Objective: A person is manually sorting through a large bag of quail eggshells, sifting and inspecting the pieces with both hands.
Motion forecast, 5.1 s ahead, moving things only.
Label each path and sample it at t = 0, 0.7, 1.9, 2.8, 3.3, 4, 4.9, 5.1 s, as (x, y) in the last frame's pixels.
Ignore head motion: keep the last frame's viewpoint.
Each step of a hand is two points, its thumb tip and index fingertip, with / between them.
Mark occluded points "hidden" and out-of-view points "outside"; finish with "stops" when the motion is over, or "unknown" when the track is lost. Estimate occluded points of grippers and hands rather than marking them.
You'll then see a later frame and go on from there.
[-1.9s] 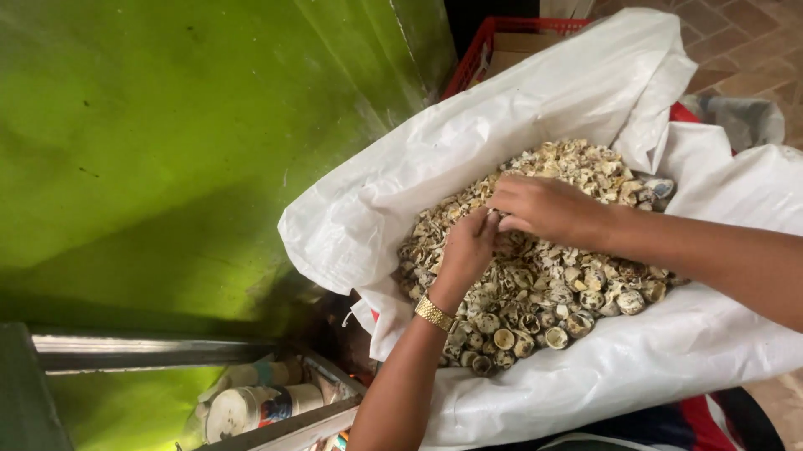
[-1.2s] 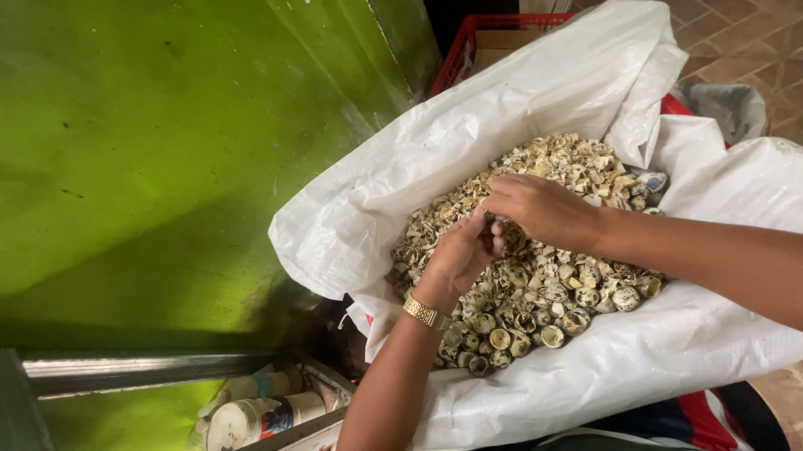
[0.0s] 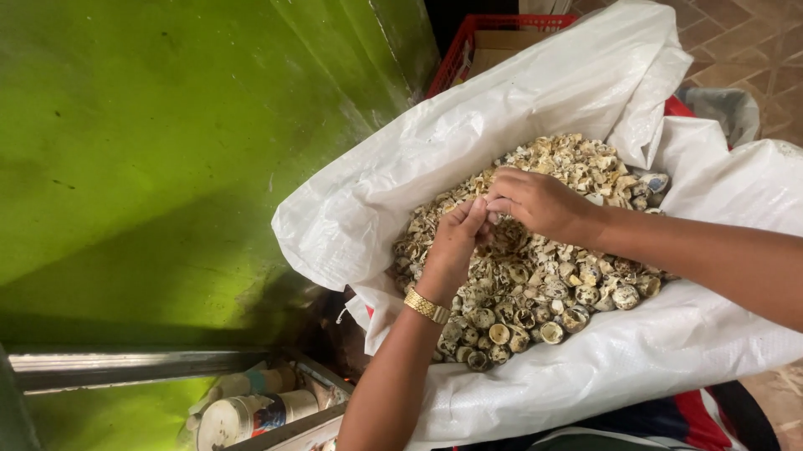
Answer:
bunch of speckled quail eggshells: (489, 213) (491, 216) (488, 206) (493, 210) (510, 211) (514, 230) (497, 258) (507, 256)
left hand: (479, 199)/(493, 217) (484, 197)/(496, 223) (475, 196)/(486, 225) (486, 205)/(487, 216) (473, 194)/(478, 226) (503, 252)/(502, 231) (468, 217)/(470, 211) (468, 212)/(469, 208)
right hand: (490, 204)/(494, 212) (494, 207)/(504, 213) (493, 195)/(496, 203) (518, 245)/(502, 226) (497, 198)/(500, 195) (547, 235)/(530, 232) (525, 306)/(503, 288) (556, 307)/(516, 273)

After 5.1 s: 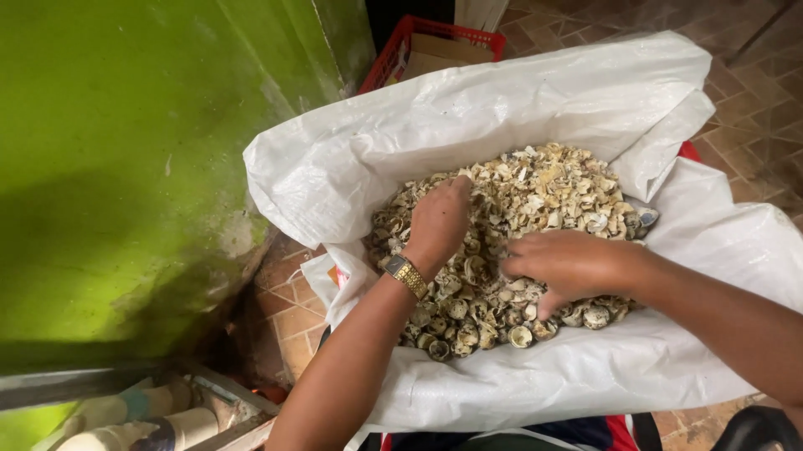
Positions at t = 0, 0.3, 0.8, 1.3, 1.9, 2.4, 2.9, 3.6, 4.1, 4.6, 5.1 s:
bunch of speckled quail eggshells: (497, 254) (504, 236) (504, 209) (496, 208) (500, 200) (508, 201) (505, 192) (504, 192) (495, 191) (488, 199) (481, 245)
left hand: (464, 201)/(465, 197) (478, 194)/(477, 181) (504, 221)/(497, 208) (496, 214)/(487, 216) (487, 191)/(492, 218) (509, 206)/(510, 226) (500, 189)/(506, 218) (502, 187)/(506, 213) (487, 186)/(486, 209) (474, 186)/(473, 186) (462, 218)/(467, 209)
right hand: (542, 316)/(505, 275) (511, 262)/(506, 248) (509, 211)/(501, 211) (504, 207)/(493, 212) (492, 209)/(489, 196) (508, 186)/(510, 195) (502, 193)/(501, 199) (506, 194)/(512, 204) (501, 196)/(511, 206) (504, 213)/(496, 208) (517, 308)/(484, 288)

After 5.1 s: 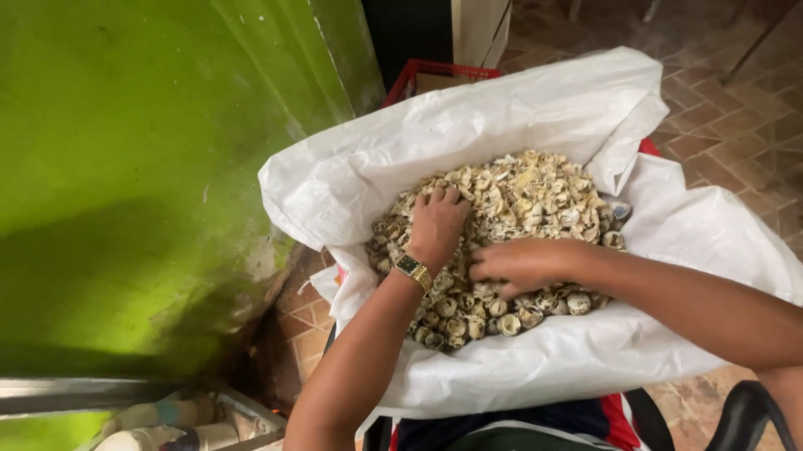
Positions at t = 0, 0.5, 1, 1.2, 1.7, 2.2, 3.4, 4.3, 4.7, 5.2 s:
bunch of speckled quail eggshells: (474, 244) (488, 188) (480, 182) (482, 185) (486, 187) (472, 229) (485, 200) (481, 200) stops
left hand: (458, 223)/(462, 214) (499, 206)/(484, 179) (477, 183)/(476, 180) (501, 195)/(485, 186) (479, 187)/(466, 205) (463, 184)/(452, 185) (486, 201)/(473, 211) (475, 189)/(485, 213) (475, 182)/(499, 215) (470, 191)/(479, 213)
right hand: (508, 298)/(478, 282) (488, 181)/(478, 189) (486, 178)/(484, 187) (483, 168)/(485, 188) (509, 188)/(487, 184) (482, 261)/(475, 249) (490, 186)/(487, 200) (482, 196)/(485, 207) (485, 200)/(488, 205) (481, 197)/(490, 202)

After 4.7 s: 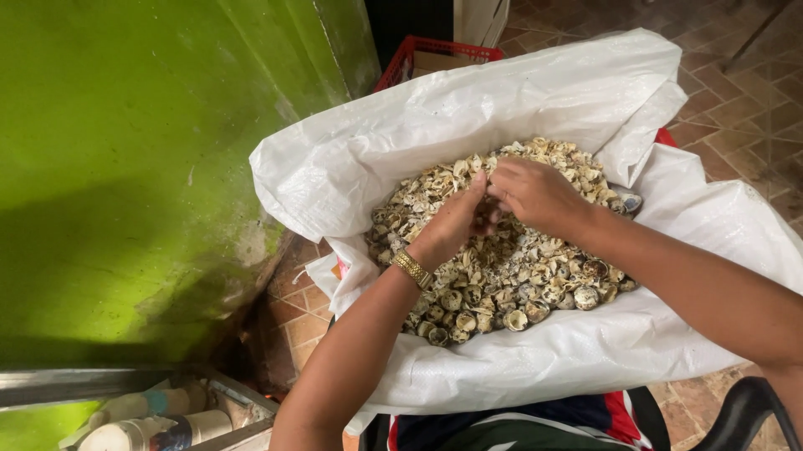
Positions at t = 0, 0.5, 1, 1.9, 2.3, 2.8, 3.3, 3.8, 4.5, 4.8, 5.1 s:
bunch of speckled quail eggshells: (489, 194) (485, 193) (486, 210) (496, 186) (546, 218) (528, 206) (520, 218) (513, 213) (542, 189) (524, 197) (513, 204)
left hand: (484, 173)/(506, 207) (477, 181)/(484, 204) (483, 191)/(476, 202) (485, 199)/(473, 213) (540, 269)/(555, 238) (493, 235)/(512, 222) (480, 199)/(471, 204) (479, 192)/(484, 177) (487, 234)/(494, 211) (485, 224)/(478, 207) (483, 214)/(473, 205)
right hand: (493, 192)/(496, 196) (490, 188)/(499, 194) (509, 236)/(508, 236) (508, 177)/(498, 171) (573, 187)/(595, 192) (589, 185)/(607, 191) (591, 197)/(585, 205) (596, 191)/(596, 209) (564, 179)/(543, 171) (526, 193)/(519, 187) (520, 211)/(502, 198)

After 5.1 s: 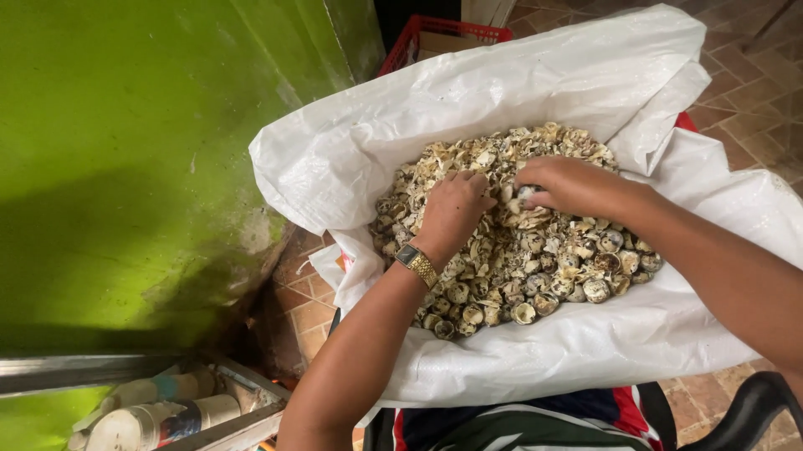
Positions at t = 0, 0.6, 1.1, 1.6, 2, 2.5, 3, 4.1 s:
bunch of speckled quail eggshells: (523, 194) (506, 181) (504, 179) (496, 173) (500, 170) (499, 165) (508, 170) (508, 173)
left hand: (491, 205)/(481, 195) (515, 194)/(508, 164) (518, 196)/(511, 172) (503, 181)/(500, 170) (513, 182)/(506, 163) (501, 172)/(499, 165) (513, 181)/(509, 162) (505, 176)/(507, 188)
right hand: (530, 203)/(512, 188) (507, 185)/(501, 192) (507, 184)/(503, 193) (507, 179)/(494, 175) (508, 169)/(505, 175) (509, 164)/(492, 172) (516, 157)/(515, 180) (510, 167)/(511, 174)

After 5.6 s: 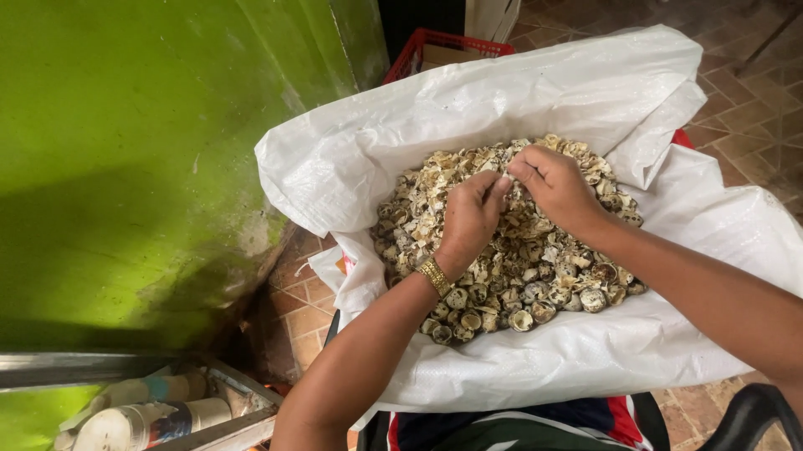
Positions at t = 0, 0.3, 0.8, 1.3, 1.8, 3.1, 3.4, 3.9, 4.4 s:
left hand: (509, 183)/(513, 193) (493, 174)/(506, 197) (495, 178)/(497, 193) (497, 178)/(506, 195) (482, 168)/(493, 178) (485, 171)/(490, 191) (489, 185)/(489, 188) (493, 176)/(492, 200) (486, 179)/(474, 212)
right hand: (512, 162)/(514, 179) (500, 182)/(500, 177) (509, 176)/(505, 182) (513, 166)/(515, 185) (519, 162)/(521, 175) (532, 154)/(533, 159) (530, 168)/(520, 168) (517, 201)/(505, 196) (512, 185)/(497, 178)

